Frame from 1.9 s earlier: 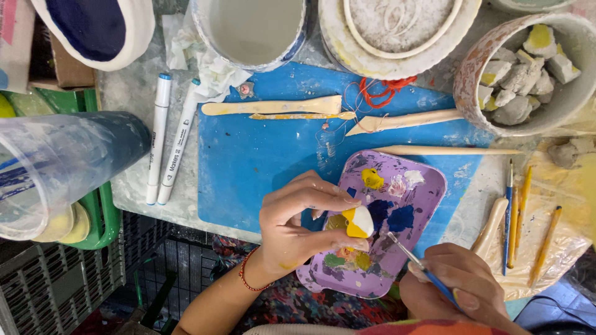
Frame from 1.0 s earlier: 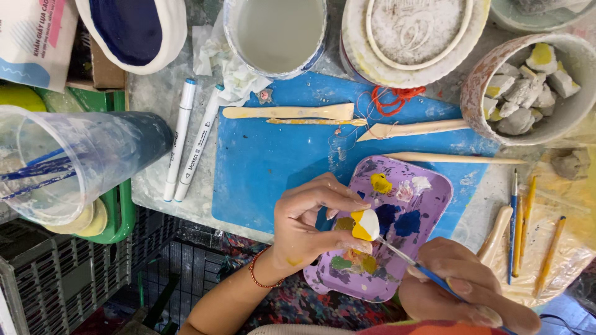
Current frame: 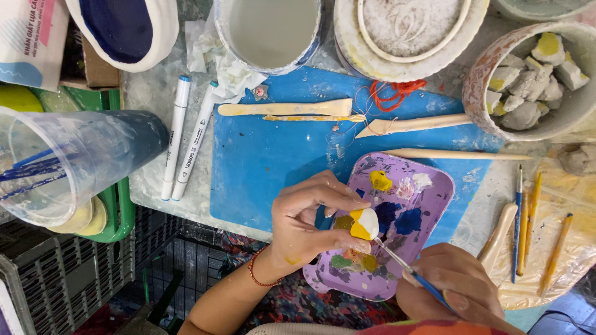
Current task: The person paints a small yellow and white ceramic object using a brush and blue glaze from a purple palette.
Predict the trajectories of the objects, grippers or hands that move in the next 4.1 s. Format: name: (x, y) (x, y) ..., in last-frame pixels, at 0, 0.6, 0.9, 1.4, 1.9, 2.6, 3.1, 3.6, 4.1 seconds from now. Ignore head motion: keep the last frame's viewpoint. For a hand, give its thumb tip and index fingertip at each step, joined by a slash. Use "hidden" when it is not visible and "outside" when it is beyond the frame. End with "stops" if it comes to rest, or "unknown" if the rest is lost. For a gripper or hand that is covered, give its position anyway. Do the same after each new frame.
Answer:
blue-handled paintbrush with white-tipped bristles: (430, 288) (444, 287) (441, 287) (429, 291) (427, 292) (429, 291) (433, 291) (432, 294) (427, 292)
right hand: (443, 300)/(430, 276) (470, 303)/(451, 268) (475, 313)/(471, 279) (420, 307)/(434, 279) (418, 307)/(433, 279) (422, 295)/(446, 279) (426, 308)/(441, 280) (432, 302)/(440, 280) (407, 288)/(436, 277)

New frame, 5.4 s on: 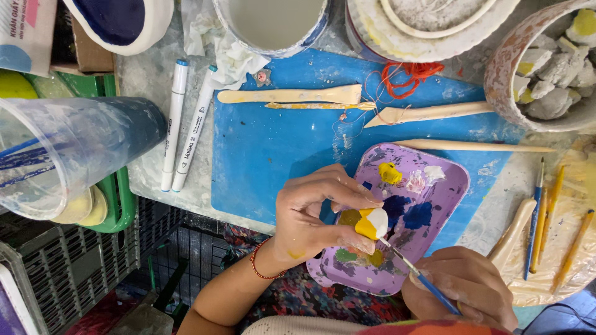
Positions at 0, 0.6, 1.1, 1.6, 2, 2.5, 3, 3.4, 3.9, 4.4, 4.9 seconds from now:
small yellow and white ceramic piece: (372, 223) (372, 224) (376, 222) (381, 230) (381, 233) (382, 245) (383, 253) (389, 250) (388, 247) outside hidden
blue-handled paintbrush with white-tipped bristles: (436, 292) (443, 294) (483, 285) (492, 277) (488, 276) (503, 263) (505, 278) (521, 280) (528, 256) outside hidden
left hand: (366, 248)/(366, 205) (364, 247)/(366, 206) (368, 248)/(368, 203) (373, 255)/(381, 211) (369, 262)/(380, 214) (370, 268)/(382, 223) (367, 276)/(386, 229) (372, 272)/(394, 225) (371, 268)/(394, 220) outside unknown
right hand: (416, 295)/(448, 277) (442, 310)/(452, 279) (476, 297)/outside (490, 269)/(543, 297) (474, 265)/(538, 295) (467, 256)/(532, 272) (477, 257)/(534, 296) (493, 243)/(546, 288) (559, 264)/(523, 245) unknown

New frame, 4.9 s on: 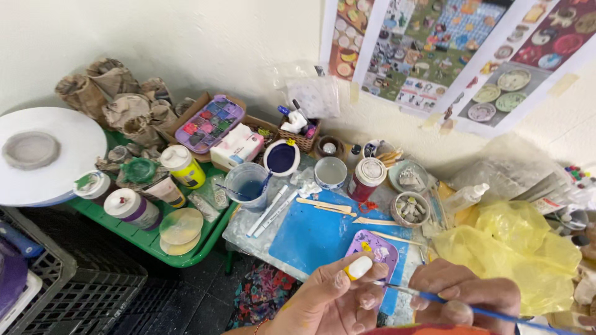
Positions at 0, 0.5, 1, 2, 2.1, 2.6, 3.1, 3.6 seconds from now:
small yellow and white ceramic piece: (359, 268) (358, 274) (358, 277) (360, 285) (358, 285) (349, 285) (343, 289) (345, 294)
blue-handled paintbrush with white-tipped bristles: (470, 309) (462, 310) (487, 324) (470, 324) (492, 316) (484, 308) (487, 295) (483, 284)
left hand: (342, 272)/(379, 269) (340, 278)/(378, 270) (342, 280)/(379, 276) (343, 289)/(384, 278) (344, 291)/(382, 278) (333, 294)/(363, 272) (331, 303)/(353, 266) (336, 310)/(353, 271)
right hand: (463, 310)/(463, 294) (458, 307)/(465, 295) (494, 312)/(498, 306) (466, 305)/(484, 304) (484, 288)/(500, 298) (451, 282)/(473, 291) (449, 275)/(474, 283) (441, 267)/(465, 279)

